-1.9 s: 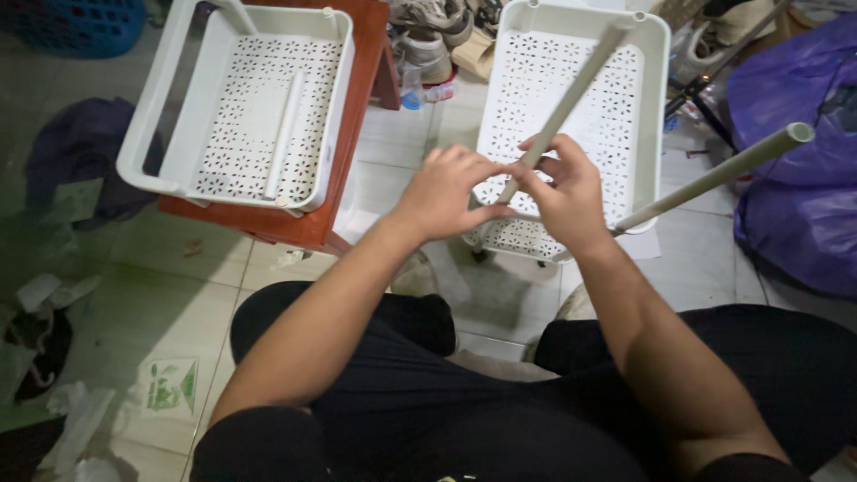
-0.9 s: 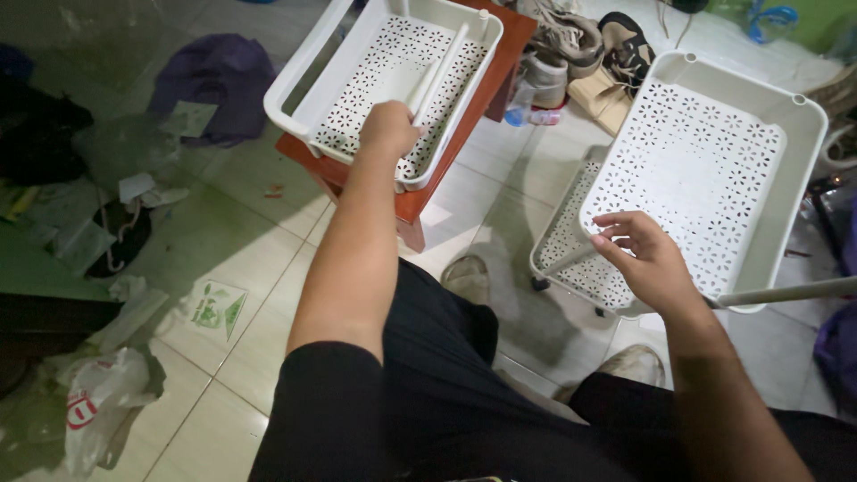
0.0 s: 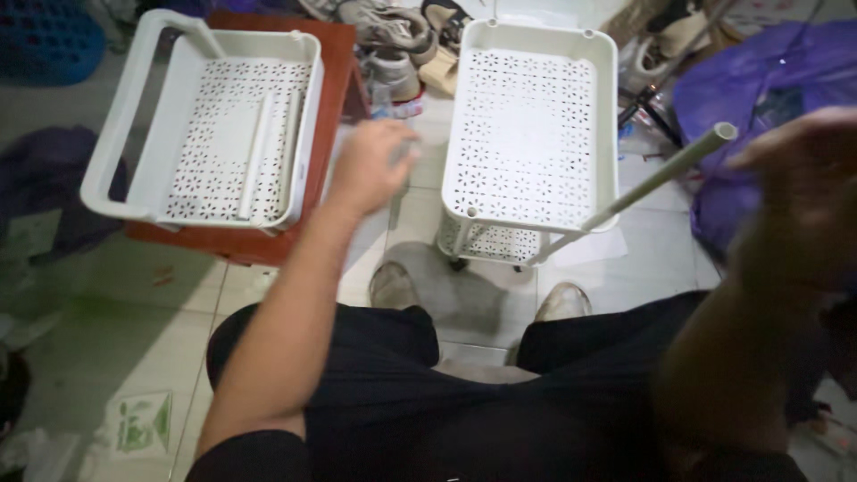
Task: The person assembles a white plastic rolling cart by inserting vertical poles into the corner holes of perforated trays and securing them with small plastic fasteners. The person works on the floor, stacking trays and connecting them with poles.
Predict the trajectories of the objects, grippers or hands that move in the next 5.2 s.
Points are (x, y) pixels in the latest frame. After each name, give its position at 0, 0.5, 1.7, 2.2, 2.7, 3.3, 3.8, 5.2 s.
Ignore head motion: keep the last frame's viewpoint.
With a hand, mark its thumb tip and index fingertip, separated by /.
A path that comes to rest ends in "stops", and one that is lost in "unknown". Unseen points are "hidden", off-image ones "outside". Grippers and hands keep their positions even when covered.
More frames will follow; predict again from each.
white plastic pole: (656, 181) (635, 165) (644, 159) (644, 151) (642, 151) (683, 122) (578, 129) (247, 134)
left hand: (414, 158)/(412, 141) (578, 226)/(581, 200) (585, 218)/(587, 206) (587, 219)/(586, 200) (588, 215)/(586, 197) (591, 207)/(598, 184) (498, 153)/(499, 133) (264, 143)/(246, 137)
right hand: (742, 139)/(753, 131) (620, 193)/(608, 149) (643, 157)/(637, 146) (640, 146)/(634, 134) (647, 150)/(639, 133) (692, 113)/(693, 107) (614, 133)/(614, 123) (513, 201)/(511, 182)

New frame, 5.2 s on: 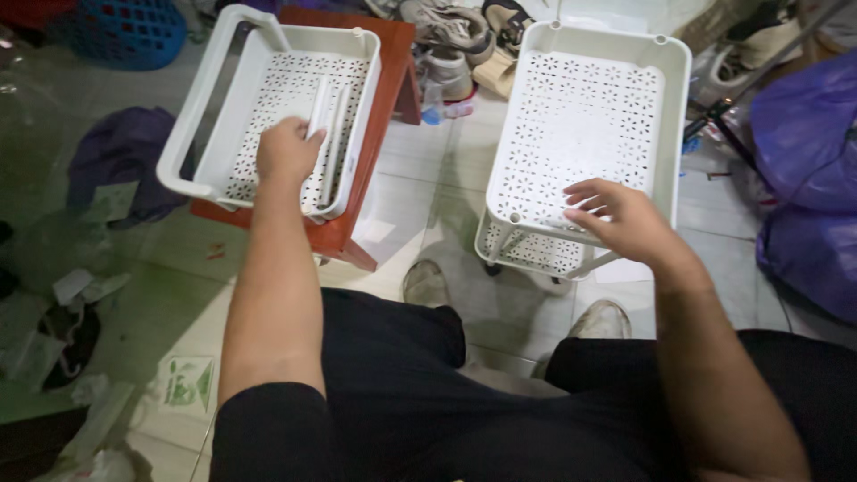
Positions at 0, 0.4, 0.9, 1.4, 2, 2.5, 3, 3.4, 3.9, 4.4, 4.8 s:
white perforated tray: (589, 131) (589, 131) (589, 131) (589, 131) (566, 117) (584, 100) (573, 101) (550, 150) (546, 159) (552, 99) (541, 89)
wheeled cart base tray with upright poles: (533, 250) (533, 250) (533, 250) (533, 250) (533, 239) (524, 216) (511, 215) (502, 245) (541, 259) (534, 212) (480, 176)
left hand: (324, 135)/(307, 128) (305, 142)/(299, 118) (309, 140)/(314, 121) (493, 142)/(483, 106) (474, 147)/(472, 123) (484, 136)/(456, 100) (471, 144)/(443, 106) (440, 115)/(421, 78) (559, 246)/(581, 234) (534, 172)/(545, 178) (569, 211)/(583, 181)
right hand: (568, 215)/(566, 196) (543, 242)/(540, 224) (556, 238)/(542, 224) (683, 173)/(716, 143) (622, 175)/(631, 151) (617, 174)/(647, 151) (536, 209)/(557, 184) (544, 277)/(552, 248) (554, 284)/(565, 288) (584, 214)/(589, 194) (574, 208)/(571, 197)

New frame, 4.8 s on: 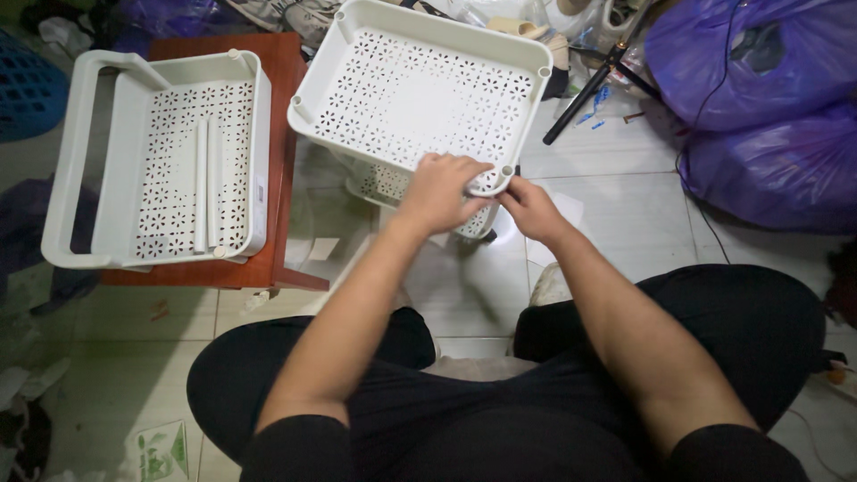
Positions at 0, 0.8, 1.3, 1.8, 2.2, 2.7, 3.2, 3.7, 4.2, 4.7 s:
white perforated tray: (422, 96) (409, 103) (412, 103) (408, 104) (414, 110) (454, 101) (456, 97) (475, 132) (466, 138) (458, 127)
wheeled cart base tray with upright poles: (395, 190) (384, 194) (385, 196) (384, 197) (382, 199) (450, 199) (453, 197) (478, 235) (485, 232) (427, 243)
left hand: (483, 204)/(487, 172) (489, 198)/(485, 173) (489, 198)/(486, 171) (485, 202)/(485, 174) (494, 215)/(489, 172) (337, 151)/(341, 126) (361, 179)/(342, 144) (366, 221)/(373, 217) (368, 196)/(373, 179) (389, 214)/(398, 206)
right hand: (498, 196)/(493, 186) (485, 201)/(484, 193) (485, 202)/(484, 193) (481, 216)/(479, 203) (493, 216)/(490, 200) (564, 168)/(570, 152) (552, 184)/(567, 168) (563, 188)/(579, 150) (400, 266)/(394, 241) (457, 256)/(450, 247)

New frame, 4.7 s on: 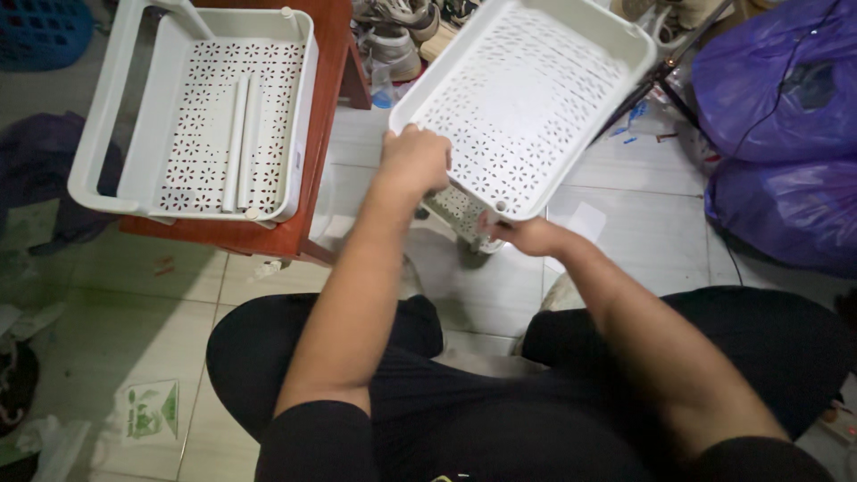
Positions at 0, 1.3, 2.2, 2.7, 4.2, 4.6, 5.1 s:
white perforated tray: (522, 96) (503, 66) (503, 69) (517, 75) (522, 85) stops
wheeled cart base tray with upright poles: (462, 214) (520, 199) (518, 198) (502, 197) (513, 197) (518, 193) (520, 193)
left hand: (435, 177)/(444, 170) (546, 161)/(546, 163) (545, 163)/(547, 156) (497, 163)/(497, 141) (466, 177)/(478, 169) (477, 174)/(486, 155) (481, 172)/(485, 157)
right hand: (489, 231)/(482, 222) (549, 176)/(553, 166) (542, 187)/(560, 166) (482, 234)/(483, 205) (465, 193)/(460, 185) (473, 186)/(469, 181) (472, 187)/(469, 178)

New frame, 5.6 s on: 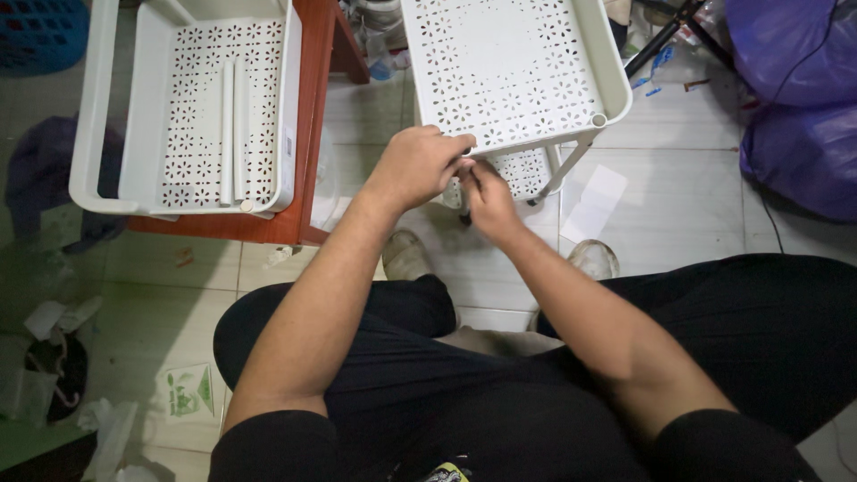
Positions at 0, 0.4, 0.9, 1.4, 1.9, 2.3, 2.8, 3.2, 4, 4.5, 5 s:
wheeled cart base tray with upright poles: (516, 173) (519, 172) (521, 168) (523, 164) (522, 163) (517, 160) (504, 158) (503, 159) (501, 158) (501, 162) (486, 177)
left hand: (468, 160)/(472, 144) (470, 160)/(472, 142) (472, 158)/(474, 141) (469, 147)/(473, 128) (469, 142)/(473, 123) (465, 142)/(472, 121) (471, 135)/(470, 114) stops
right hand: (462, 172)/(459, 164) (463, 171)/(461, 160) (466, 172)/(466, 159) (467, 163)/(462, 161) (463, 163)/(464, 156) (465, 165)/(463, 153) (460, 177)/(469, 159) (467, 176)/(471, 156) (475, 171)/(477, 157) (468, 177)/(472, 158) (472, 181)/(490, 137)

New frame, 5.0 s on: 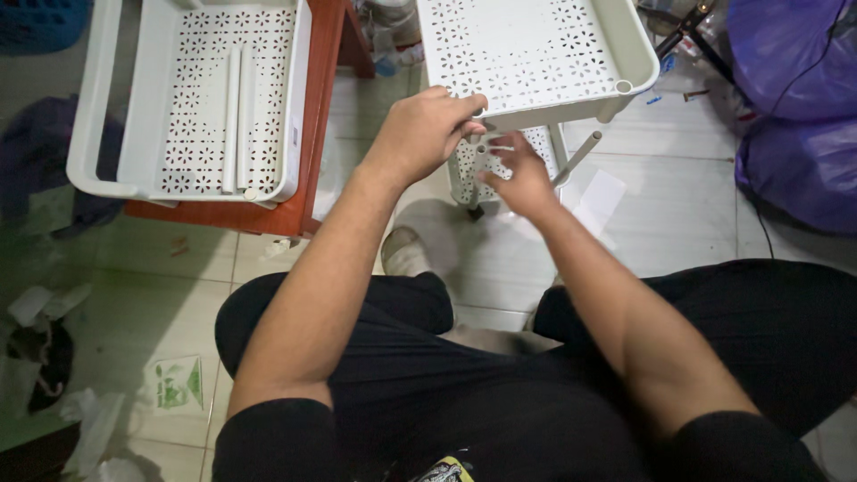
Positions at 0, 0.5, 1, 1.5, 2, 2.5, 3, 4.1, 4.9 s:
white perforated tray: (530, 46) (523, 33) (529, 25) (553, 13) (365, 30) (415, 61) (481, 61) outside (528, 84)
wheeled cart base tray with upright poles: (506, 158) (506, 158) (506, 158) (506, 158) (506, 158) (506, 158) (496, 141) (485, 121) (497, 185)
left hand: (480, 126)/(483, 104) (474, 136)/(483, 116) (477, 142)/(484, 117) (508, 133)/(497, 89) (434, 61)/outside (315, 98)/outside (383, 103)/(371, 49) (447, 130)/(430, 106) (445, 215)/(436, 192)
right hand: (478, 175)/(499, 130) (565, 101)/(544, 88) (566, 107)/(547, 86) (553, 118)/(577, 81) (426, 207)/(446, 122) (567, 83)/(572, 35) (562, 94)/(573, 51) outside (537, 142)/(527, 128)

